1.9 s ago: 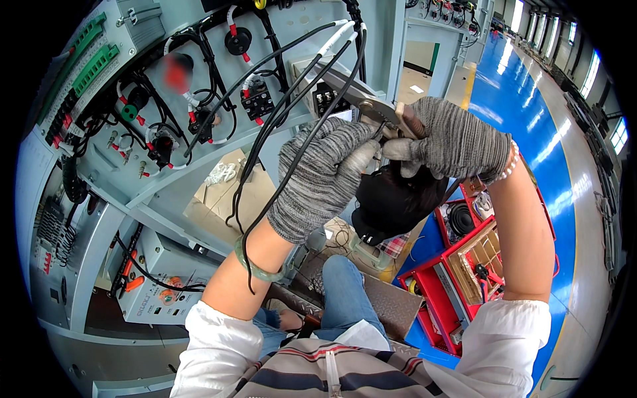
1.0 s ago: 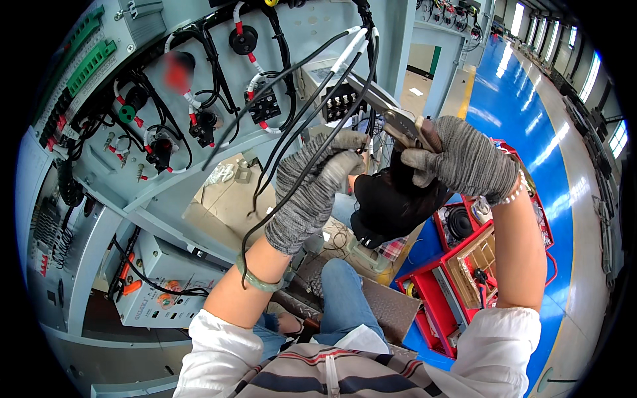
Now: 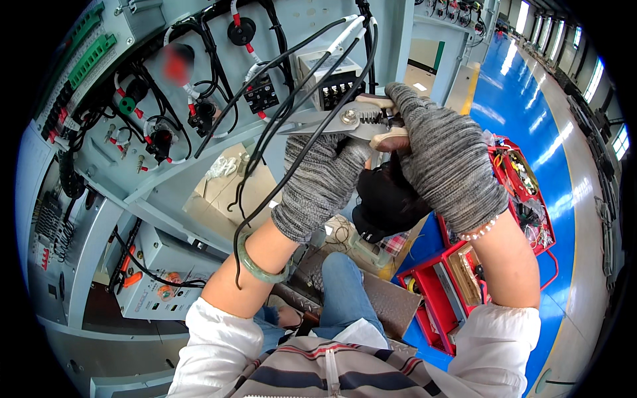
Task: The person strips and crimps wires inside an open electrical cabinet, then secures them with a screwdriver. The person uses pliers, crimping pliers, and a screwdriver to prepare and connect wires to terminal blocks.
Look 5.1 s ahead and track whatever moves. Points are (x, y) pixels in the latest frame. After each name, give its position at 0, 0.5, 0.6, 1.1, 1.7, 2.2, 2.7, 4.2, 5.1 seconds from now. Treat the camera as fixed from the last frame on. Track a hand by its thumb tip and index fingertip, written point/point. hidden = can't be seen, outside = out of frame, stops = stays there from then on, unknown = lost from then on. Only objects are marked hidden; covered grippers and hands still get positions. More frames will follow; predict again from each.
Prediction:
metal snips with beige handles: (353, 119) (353, 114) (355, 112) (359, 115) (385, 113) (323, 293) (214, 353) hidden hidden
left hand: (374, 145)/(361, 125) (371, 142)/(362, 125) (372, 140)/(365, 126) (371, 142)/(370, 131) (355, 149)/(354, 127) (318, 297)/(306, 274) (218, 346)/(207, 343) (283, 277)/(282, 267) (312, 280)/(312, 270)
right hand: (401, 151)/(394, 95) (386, 138)/(402, 109) (386, 140)/(402, 116) (395, 136)/(401, 119) (410, 152)/(407, 134) (334, 306)/(332, 296) (279, 330)/(272, 319) (364, 279)/(365, 276) (484, 269)/(483, 273)

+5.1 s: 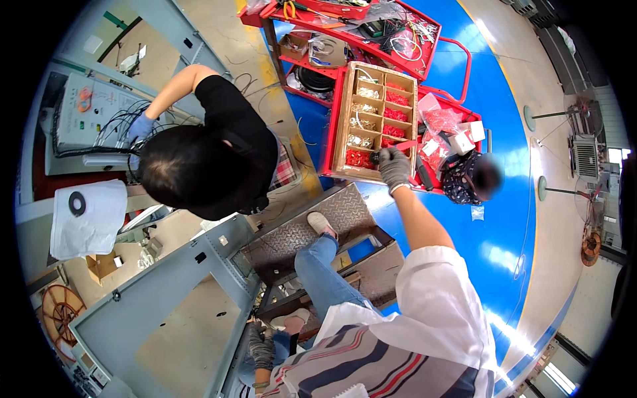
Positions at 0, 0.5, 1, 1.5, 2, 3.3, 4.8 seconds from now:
handful of small red wire terminals: hidden hidden hidden hidden hidden (279, 288) (300, 391)
left hand: (268, 331)/(259, 322) (281, 318)/(275, 310) (286, 316)/(283, 309) (283, 315)/(281, 308) (289, 310)/(287, 304) (258, 286)/(276, 270) (297, 394)/(295, 388)
right hand: (383, 151)/(384, 152) (406, 119)/(407, 119) (390, 118)/(403, 120) (399, 101)/(403, 101) (394, 101)/(397, 99) (284, 291)/(273, 282) (291, 385)/(286, 383)

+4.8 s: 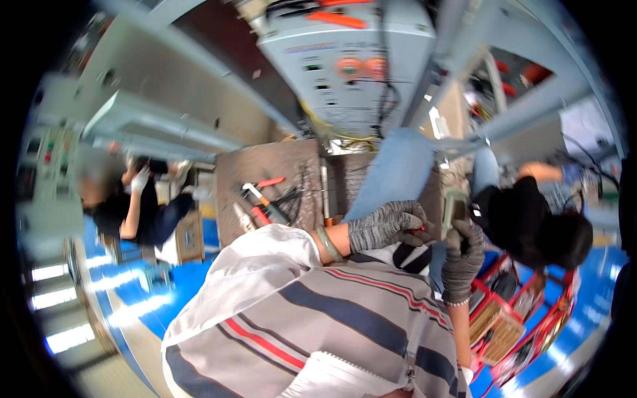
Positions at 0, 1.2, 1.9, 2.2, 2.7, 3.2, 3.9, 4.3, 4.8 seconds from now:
black crimping pliers with red grips: (259, 194) (259, 194) (246, 193) (275, 172) (462, 173) (510, 223) (534, 255) (524, 233) (536, 241)
handful of small red wire terminals: (418, 229) hidden hidden hidden hidden hidden (498, 220) (500, 221) (484, 226)
left hand: (419, 224)/(422, 222) (271, 226)/(266, 235) (254, 212)/(252, 217) (272, 206)/(267, 203) (420, 219)/(408, 212) (470, 247)/(463, 238) (504, 187)/(518, 203) (506, 196)/(517, 202) (502, 220)/(506, 222)
right hand: (450, 233)/(456, 227) (415, 227)/(412, 225) (428, 227)/(428, 224) (426, 207)/(424, 202) (472, 223)/(483, 219) (489, 264)/(489, 228) (501, 251)/(512, 246) (497, 235)/(513, 229) (502, 237)/(512, 236)

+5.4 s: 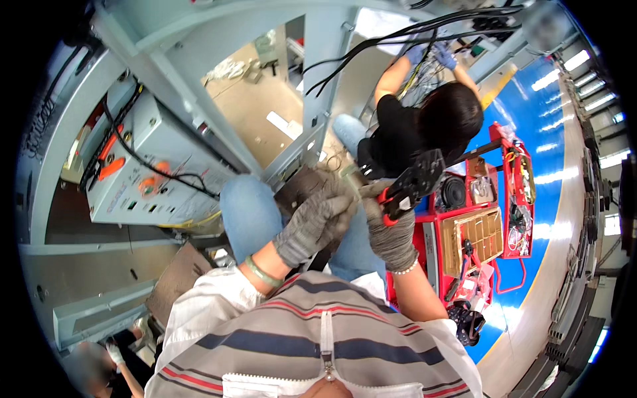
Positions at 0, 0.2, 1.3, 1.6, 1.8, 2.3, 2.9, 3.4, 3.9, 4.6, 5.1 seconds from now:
black crimping pliers with red grips: (410, 187) (390, 193) (530, 161) (574, 142) (588, 120) (589, 106) (585, 74) (585, 72) (539, 120) (528, 117) (514, 122)
short black wire: hidden hidden (498, 34) (538, 61) (550, 63) (541, 59) (540, 56) (554, 60) (567, 65) (566, 70) (553, 66)
left hand: (343, 205)/(351, 203) (353, 207)/(363, 211) (456, 73)/(454, 52) (499, 95)/(499, 82) (514, 94)/(512, 83) (507, 93)/(504, 80) (506, 91)/(501, 78) (518, 90)/(515, 77) (523, 89)/(523, 77) (521, 91)/(520, 79) (509, 92)/(509, 77)
right hand: (364, 203)/(369, 194) (365, 207)/(375, 191) (476, 159)/(486, 148) (515, 110)/(524, 106) (530, 89)/(538, 82) (535, 88)/(537, 77) (533, 84)/(533, 65) (540, 91)/(548, 62) (535, 164)/(559, 118) (535, 157)/(555, 114) (523, 166)/(528, 132)

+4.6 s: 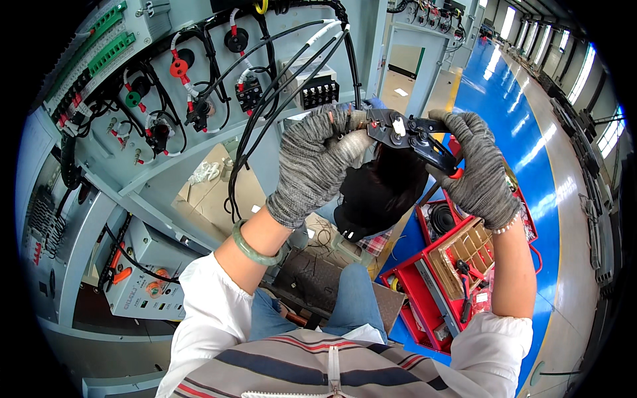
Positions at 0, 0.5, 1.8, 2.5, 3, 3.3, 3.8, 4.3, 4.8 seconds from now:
black crimping pliers with red grips: (414, 139) (407, 151) (427, 147) (346, 224) (347, 230) (420, 172) (439, 101) (416, 84) (405, 64)
handful of small red wire terminals: hidden hidden (327, 127) (340, 244) (338, 245) hidden hidden hidden hidden
short black wire: (357, 99) (355, 103) (345, 112) (359, 129) stops
short black wire: hidden hidden hidden (331, 141) (331, 141) (325, 135) (340, 112) (351, 99) (351, 95)
left hand: (368, 135)/(368, 121) (365, 140)/(365, 124) (339, 135)/(334, 118) (324, 219)/(344, 212) (329, 215)/(342, 214) (319, 154)/(312, 137) (341, 132)/(347, 126) (352, 128)/(356, 122) (358, 129)/(356, 122)
right hand: (440, 170)/(439, 117) (433, 185)/(426, 151) (438, 182)/(442, 145) (349, 246)/(356, 225) (360, 242)/(360, 221) (385, 209)/(389, 197) (388, 133)/(394, 126) (376, 105)/(378, 100) (369, 110)/(376, 93)

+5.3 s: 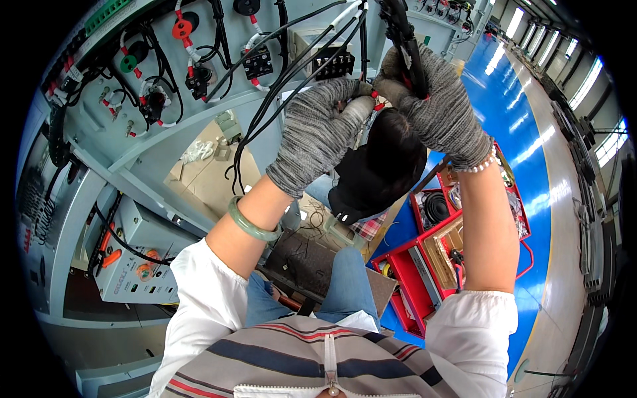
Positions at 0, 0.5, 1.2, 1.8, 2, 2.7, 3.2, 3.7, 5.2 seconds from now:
black crimping pliers with red grips: (406, 48) (437, 86) (411, 100) (412, 94) (414, 94) (415, 98) (410, 108) (411, 106) (387, 198)
left hand: (372, 103)/(367, 92) (368, 93)/(371, 88) (363, 100)/(363, 85) (368, 96)/(368, 82) (367, 96)/(369, 84) (365, 99)/(367, 84) (368, 100)/(367, 90) (368, 104)/(370, 90) (364, 240)/(361, 239)
right hand: (385, 87)/(391, 72) (447, 115)/(456, 76) (441, 131)/(435, 84) (459, 126)/(439, 78) (458, 122)/(438, 76) (445, 124)/(439, 80) (434, 148)/(425, 107) (442, 139)/(431, 96) (379, 255)/(363, 236)

